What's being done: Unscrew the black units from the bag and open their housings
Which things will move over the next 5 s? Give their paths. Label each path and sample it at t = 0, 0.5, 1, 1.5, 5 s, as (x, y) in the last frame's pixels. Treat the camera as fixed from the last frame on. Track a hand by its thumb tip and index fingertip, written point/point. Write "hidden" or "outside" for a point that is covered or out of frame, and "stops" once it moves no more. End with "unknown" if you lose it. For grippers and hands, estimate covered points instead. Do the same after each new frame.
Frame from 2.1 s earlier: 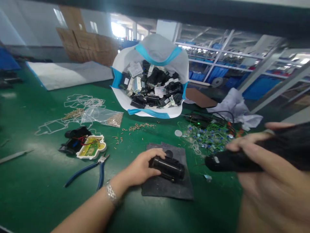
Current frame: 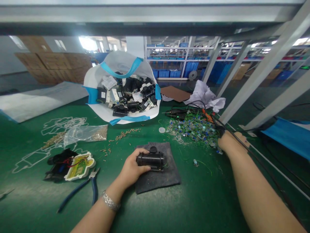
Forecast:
black electric screwdriver: (224, 135) (236, 155) stops
black unit with white housing: (151, 160) (146, 153) (141, 148) (151, 152) (154, 155)
left hand: (149, 166)/(148, 154) (146, 158)/(139, 149) (140, 153)/(132, 147) (150, 159)/(147, 150) (146, 156)/(141, 148)
right hand: (215, 130)/(222, 134) (162, 152)/(161, 156) (189, 138)/(188, 140) (152, 160)/(157, 139) (165, 170)/(166, 168)

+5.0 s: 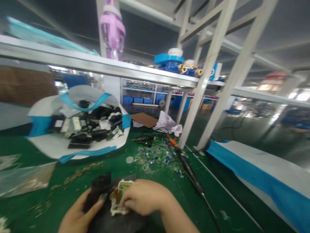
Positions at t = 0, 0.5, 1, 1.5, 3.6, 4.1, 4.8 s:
black electric screwdriver: (190, 172) (190, 172) (190, 172) (190, 172) hidden (188, 166) (143, 152)
black unit with white housing: (110, 194) (110, 190) (108, 190) (109, 192) (112, 194) (112, 206) (113, 206)
left hand: (100, 198)/(96, 189) (98, 199)/(98, 187) (109, 206)/(115, 198) (105, 206)/(112, 208) (111, 219)/(107, 189) outside/(110, 206) outside/(112, 208)
right hand: (119, 213)/(121, 210) (126, 221)/(124, 179) (122, 205)/(115, 181) (119, 207)/(116, 188) unknown

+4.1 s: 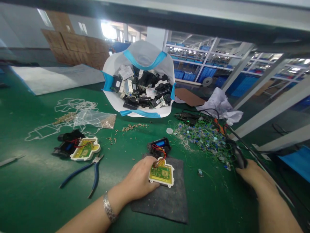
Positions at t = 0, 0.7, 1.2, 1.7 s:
black electric screwdriver: (244, 166) (204, 129) (173, 121) (172, 121)
right hand: (235, 164)/(244, 163) (192, 131)/(212, 108) (164, 131)/(176, 119) (163, 131)/(176, 122)

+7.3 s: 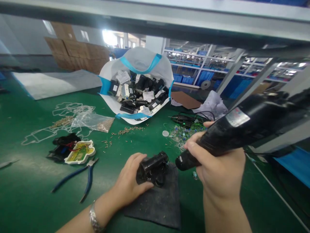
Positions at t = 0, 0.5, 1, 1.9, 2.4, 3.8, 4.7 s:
black electric screwdriver: (230, 131) hidden hidden hidden (170, 152) (145, 143) (162, 129)
left hand: (148, 180)/(147, 157) (149, 184)/(153, 161) (150, 184)/(153, 161) (150, 185)/(152, 160) (149, 183)/(152, 162) (157, 186)/(159, 176) (146, 189)/(159, 183)

